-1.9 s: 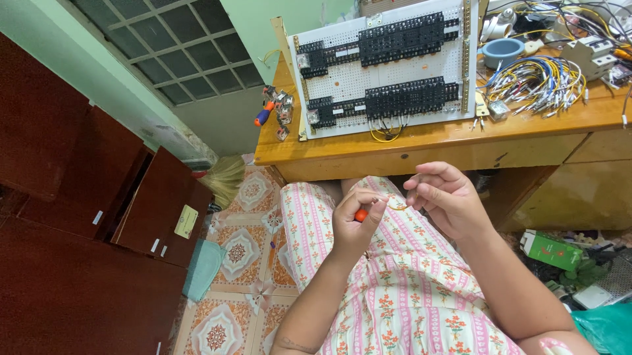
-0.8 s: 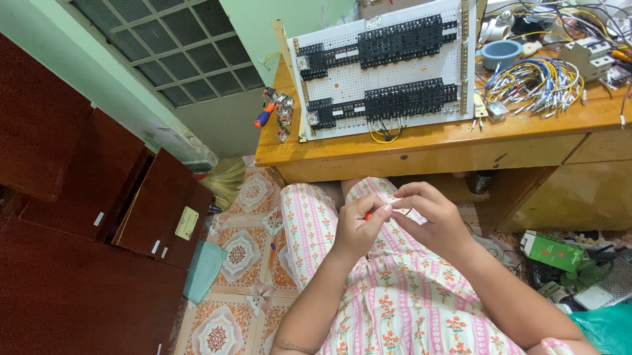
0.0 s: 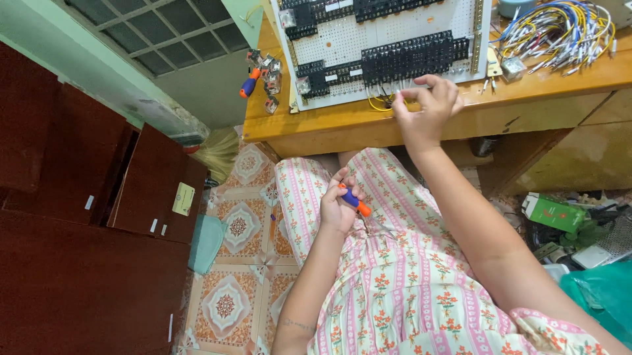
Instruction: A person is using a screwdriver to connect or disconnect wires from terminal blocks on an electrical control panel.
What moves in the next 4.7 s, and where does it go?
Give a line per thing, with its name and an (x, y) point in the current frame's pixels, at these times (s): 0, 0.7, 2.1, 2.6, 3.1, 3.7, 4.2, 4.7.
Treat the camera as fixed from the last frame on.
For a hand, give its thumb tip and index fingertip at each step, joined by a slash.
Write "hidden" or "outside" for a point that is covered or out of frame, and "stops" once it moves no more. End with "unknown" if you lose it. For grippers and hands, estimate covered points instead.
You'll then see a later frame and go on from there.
orange and blue screwdriver: (355, 203) (336, 186) (347, 146) (353, 149) (355, 149) (354, 153) (351, 112) (369, 101)
short yellow wire with white ends: (407, 103) (399, 111) stops
left hand: (346, 191)/(345, 168) (329, 188)/(320, 175) (354, 149)/(339, 138) (360, 150)/(347, 139) (362, 150)/(350, 139) (360, 152)/(348, 140) (356, 115)/(344, 100) (376, 106)/(372, 90)
right hand: (400, 93)/(403, 96) (389, 96)/(391, 98) (392, 101)/(391, 106) (387, 102)/(389, 106) (386, 103)/(388, 105) (387, 100)/(388, 102) (387, 99)/(394, 102) (386, 99)/(394, 106)

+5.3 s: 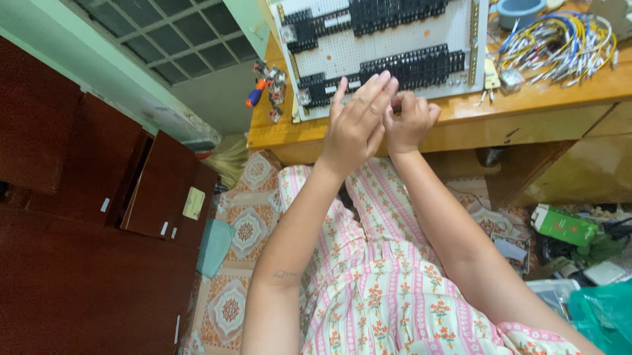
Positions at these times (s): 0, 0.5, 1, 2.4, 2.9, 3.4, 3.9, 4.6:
right hand: (391, 100)/(395, 105) (387, 102)/(389, 105) (386, 103)/(388, 106) (387, 108)/(392, 106) (388, 111)/(391, 105) (383, 112)/(389, 104) (387, 112)/(386, 103) (415, 111)/(413, 105)

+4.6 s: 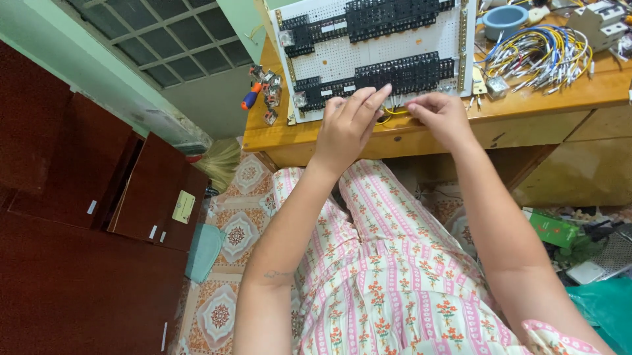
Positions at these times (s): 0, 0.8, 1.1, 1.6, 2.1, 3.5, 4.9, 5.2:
orange and blue screwdriver: hidden (404, 101) (401, 101) (406, 98) (410, 96) (415, 92) stops
left hand: (381, 111)/(388, 86) (398, 113)/(407, 92) (404, 115)/(420, 96) (412, 106)/(413, 78) (411, 101)/(412, 65) (420, 94)/(420, 57) (419, 95)/(430, 76) (413, 100)/(436, 69)
right hand: (410, 111)/(409, 105) (411, 109)/(418, 95) (409, 106)/(410, 104) (411, 107)/(410, 105) (412, 105)/(410, 100) (415, 102)/(426, 97) (415, 98)/(421, 102) (415, 98)/(421, 101)

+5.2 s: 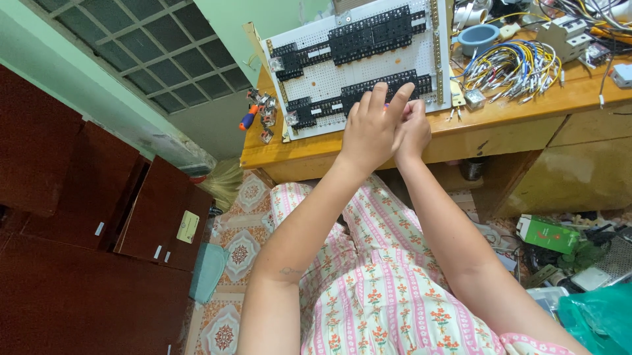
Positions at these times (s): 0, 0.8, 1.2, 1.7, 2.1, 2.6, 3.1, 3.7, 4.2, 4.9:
orange and blue screwdriver: (387, 106) hidden hidden (364, 122) (302, 182) (325, 221) (324, 215) stops
short dark wire with white ends: hidden hidden hidden hidden hidden hidden hidden (471, 47) (505, 14) (410, 118)
left hand: (392, 114)/(408, 86) (397, 108)/(401, 85) (393, 110)/(418, 94) (362, 124)/(360, 112) (303, 188)/(302, 174) (331, 216)/(335, 227) (331, 213)/(337, 218) (334, 213)/(338, 216) stops
right hand: (398, 112)/(403, 115) (399, 109)/(404, 114) (393, 111)/(401, 115) (392, 118)/(395, 116) (389, 121)/(391, 117) (417, 119)/(417, 113) (480, 61)/(477, 56) (474, 35)/(473, 36) outside (411, 97)/(406, 87)

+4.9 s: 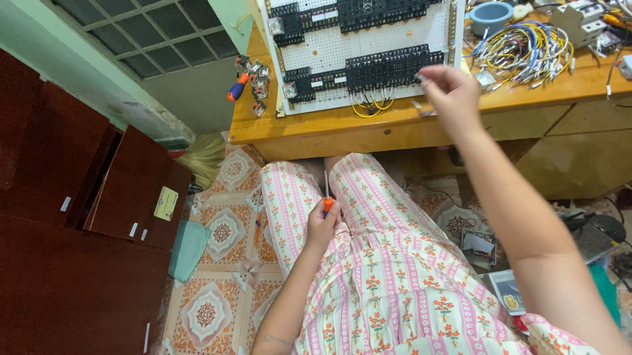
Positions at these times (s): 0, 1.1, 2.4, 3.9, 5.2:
orange and blue screwdriver: (328, 203) (354, 121) (407, 92) hidden (341, 156)
short dark wire with white ends: (425, 106) (402, 105) hidden hidden (430, 105)
left hand: (337, 202)/(339, 207) (357, 125)/(350, 112) (411, 107)/(422, 86) (420, 106)/(422, 64) (322, 158)/(323, 147)
right hand: (428, 83)/(424, 72) (403, 106)/(400, 102) (406, 103)/(409, 112) (411, 103)/(409, 105) (406, 108)/(411, 108)

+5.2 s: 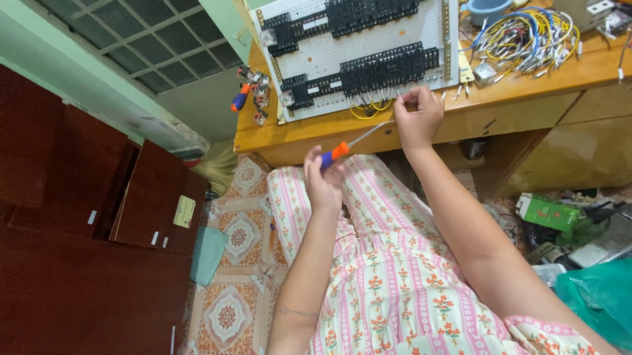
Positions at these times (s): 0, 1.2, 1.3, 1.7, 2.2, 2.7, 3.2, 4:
orange and blue screwdriver: (338, 153) (335, 192) (335, 192) (336, 192) (336, 192) (333, 185) (359, 113) (377, 109)
left hand: (319, 156)/(320, 146) (319, 195)/(322, 187) (319, 194)/(322, 187) (320, 194)/(323, 186) (320, 194)/(323, 187) (318, 188)/(318, 181) (360, 116)/(351, 104) (388, 114)/(377, 102)

